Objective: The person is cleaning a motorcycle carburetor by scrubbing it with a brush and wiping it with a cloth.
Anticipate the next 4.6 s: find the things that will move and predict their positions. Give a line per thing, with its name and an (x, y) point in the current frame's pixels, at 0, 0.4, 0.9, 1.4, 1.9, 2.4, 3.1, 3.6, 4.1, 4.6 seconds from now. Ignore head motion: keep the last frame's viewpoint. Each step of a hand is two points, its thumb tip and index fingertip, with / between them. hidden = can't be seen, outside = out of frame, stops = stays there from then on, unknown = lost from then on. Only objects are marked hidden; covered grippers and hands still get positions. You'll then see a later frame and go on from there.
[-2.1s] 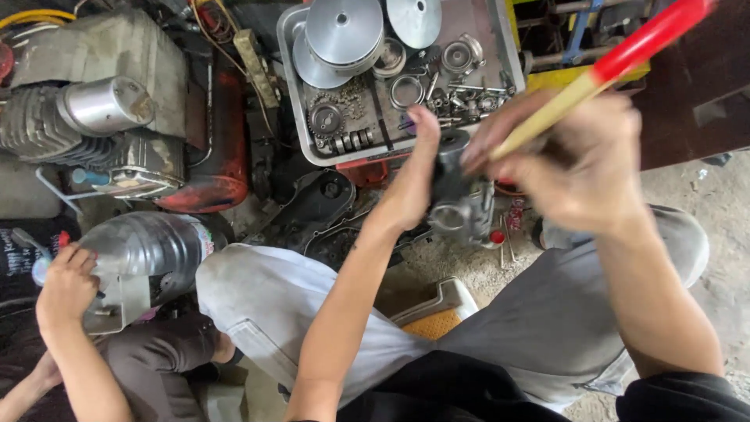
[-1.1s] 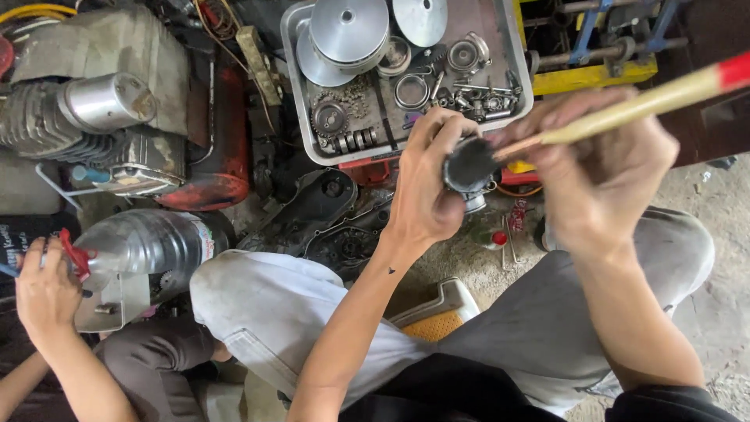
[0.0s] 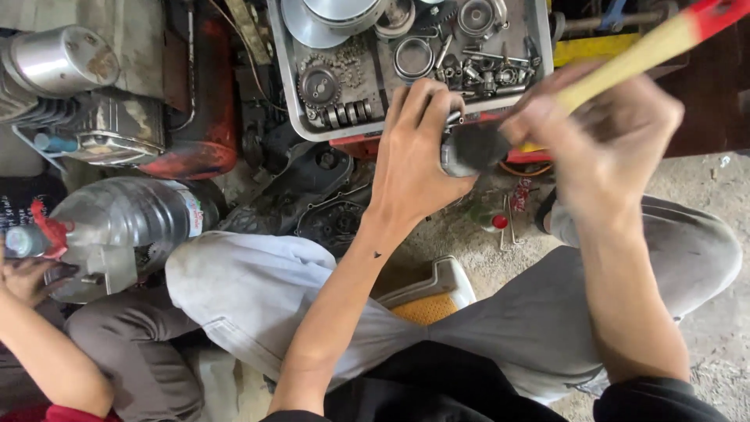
grey metal carburetor: (457, 152) (454, 154) (461, 156) (472, 154) (474, 152) (446, 214) (423, 204) (412, 177) (411, 187) (421, 159)
paintbrush with red-tipped wooden handle: (598, 80) (581, 105) (588, 107) (610, 93) (617, 86) (653, 124) (530, 112) (488, 192) (494, 197) (576, 285)
left hand: (471, 146)/(456, 114) (473, 140)/(456, 127) (484, 155)/(468, 119) (484, 156)/(462, 123) (483, 154)/(459, 124) (392, 162)/(509, 99) (364, 122)/(500, 104) (361, 109)/(496, 73) (365, 120)/(485, 76) (395, 121)/(471, 49)
right hand: (524, 98)/(540, 90) (499, 136)/(513, 117) (502, 139)/(512, 128) (510, 114)/(524, 110) (526, 100)/(547, 88) (551, 120)/(562, 145) (452, 129)/(452, 131) (450, 213)/(428, 235) (450, 227)/(439, 221) (564, 268)/(519, 240)

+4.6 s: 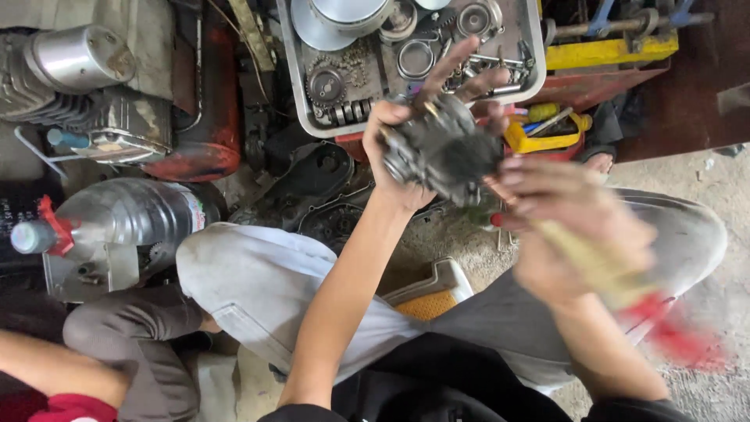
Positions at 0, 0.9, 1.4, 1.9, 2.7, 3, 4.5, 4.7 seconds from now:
grey metal carburetor: (431, 147) (430, 134) (424, 136) (407, 124) (418, 128) (420, 127) (426, 157) (430, 153)
paintbrush with red-tipped wooden handle: (580, 252) (500, 265) (519, 249) (571, 206) (588, 157) (586, 152) (639, 122) (604, 169)
left hand: (408, 109)/(477, 45) (381, 108)/(392, 124) (366, 118)/(391, 97) (355, 107)/(386, 82) (355, 118)/(395, 88) (362, 116)/(399, 88) (421, 154)/(445, 89) (405, 152)/(457, 83)
right hand: (568, 237)/(525, 215) (460, 226)/(451, 228) (470, 204)/(467, 212) (526, 166)/(523, 169) (518, 136)/(525, 132) (523, 133)/(530, 126) (585, 108)/(595, 100) (537, 153)/(538, 146)

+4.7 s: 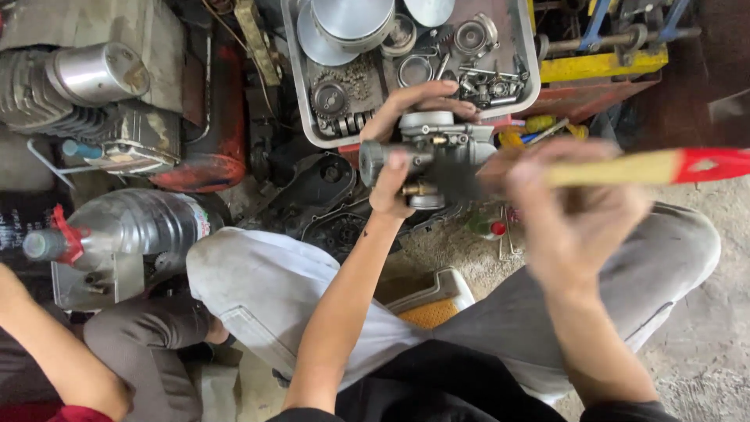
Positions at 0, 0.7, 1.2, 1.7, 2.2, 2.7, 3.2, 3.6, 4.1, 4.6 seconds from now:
grey metal carburetor: (427, 158) (441, 169) (451, 180) (464, 172) (457, 161) (465, 186) (429, 175) (439, 171) (419, 145) (426, 143)
paintbrush with red-tipped wooden handle: (592, 172) (585, 204) (599, 185) (606, 199) (574, 220) (597, 177) (634, 131) (626, 163) (588, 189) (590, 240)
left hand: (404, 157)/(451, 94) (426, 236)/(470, 94) (484, 245)/(456, 109) (489, 180)/(463, 120) (489, 154)/(454, 116) (490, 183)/(469, 137) (471, 219)/(428, 142) (442, 186)/(427, 106) (378, 131)/(399, 85) (368, 112)/(414, 93)
right hand: (528, 158)/(529, 151) (514, 174)/(527, 172) (537, 160)/(549, 164) (544, 170)/(549, 172) (486, 206)/(495, 203) (529, 164)/(544, 154) (589, 115)/(609, 102) (592, 127)/(615, 137) (518, 173)/(488, 184) (512, 210)/(523, 218)

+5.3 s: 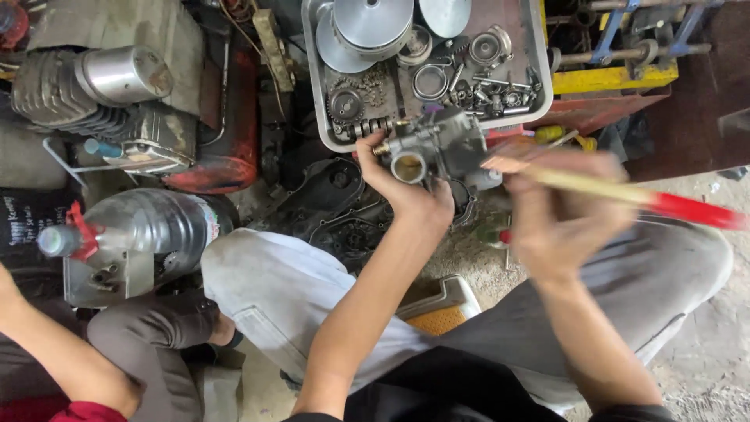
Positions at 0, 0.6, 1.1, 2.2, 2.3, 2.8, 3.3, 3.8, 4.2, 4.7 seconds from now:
grey metal carburetor: (436, 149) (442, 156) (432, 150) (441, 149) (440, 149) (435, 142) (423, 150) (420, 151) (423, 151) (425, 140)
paintbrush with red-tipped wooden handle: (586, 186) (590, 190) (570, 211) (621, 188) (584, 202) (663, 123) (663, 121) (547, 118) (568, 116) (588, 119)
left hand: (374, 135)/(396, 137) (384, 141)/(410, 138) (377, 135)/(405, 130) (419, 117)/(487, 90) (421, 112)/(493, 84) (412, 98)/(494, 67) (400, 81)/(467, 51) (373, 125)/(446, 72) (385, 136)/(434, 61) (459, 146)/(439, 101)
right hand: (526, 160)/(534, 161) (531, 155)/(548, 156) (498, 190)/(502, 195) (551, 164)/(567, 164) (509, 190)/(518, 183) (604, 110)/(613, 121) (590, 118)/(605, 109) (495, 129)/(490, 129) (508, 110)/(517, 99) (543, 98)/(558, 98)

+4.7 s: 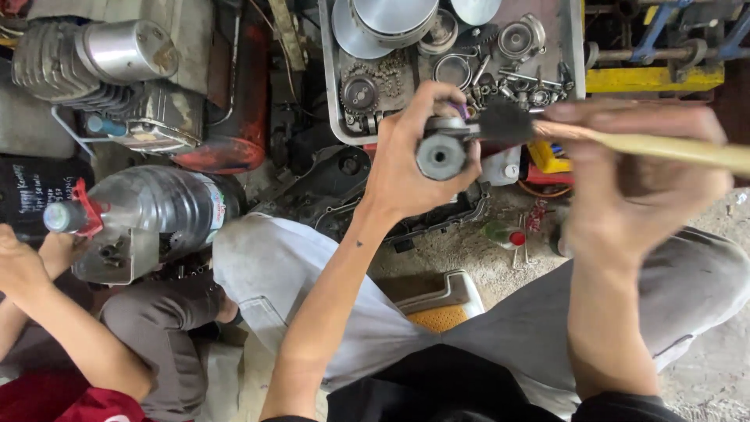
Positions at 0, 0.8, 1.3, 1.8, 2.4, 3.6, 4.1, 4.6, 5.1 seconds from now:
grey metal carburetor: (444, 148) (454, 169) (446, 183) (447, 188) (425, 174) (428, 168) (426, 157) (429, 154) (428, 149)
paintbrush with red-tipped wooden handle: (633, 144) (591, 160) (642, 164) (608, 161) (616, 178) (627, 148) (626, 191) (637, 185) (594, 197)
left hand: (480, 156)/(463, 107) (479, 180)/(451, 82) (480, 179)/(451, 118) (479, 189)/(449, 127) (429, 262)/(403, 121) (372, 190)/(387, 109) (339, 143)/(390, 111) (331, 131)/(397, 117) (346, 118)/(395, 109)
right hand: (582, 114)/(601, 118) (530, 162)/(531, 158) (577, 131)/(599, 125) (542, 153)/(538, 159) (575, 161)/(598, 168) (568, 123)/(581, 122) (577, 153)/(562, 160) (578, 149)/(602, 162) (519, 179)/(523, 182)

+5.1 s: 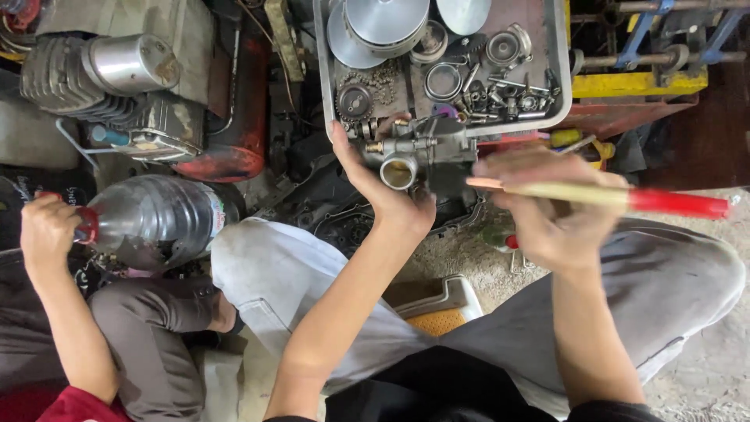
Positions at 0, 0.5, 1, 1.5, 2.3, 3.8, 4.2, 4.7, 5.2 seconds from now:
grey metal carburetor: (417, 154) (422, 148) (433, 103) (416, 117) (429, 128) (571, 57) (482, 72) (446, 125) (450, 139)
paintbrush with red-tipped wooden handle: (574, 193) (617, 152) (608, 16) (559, 63) (593, 64) (688, 18) (610, 80) (666, 92) (583, 196)
left hand: (338, 126)/(385, 116) (357, 119)/(414, 100) (370, 12)/(421, 44) (355, 50)/(415, 78) (420, 174)/(422, 52) (551, 161)/(502, 0) (379, 66)/(443, 27) (426, 73)/(410, 79) (448, 82)/(454, 85)
right hand: (504, 179)/(506, 181) (542, 140)/(554, 138) (521, 48)/(536, 30) (507, 70)/(510, 59) (532, 65)/(534, 62) (650, 72)/(625, 11) (544, 106)/(540, 85) (628, 86)/(618, 61) (504, 205)/(500, 177)

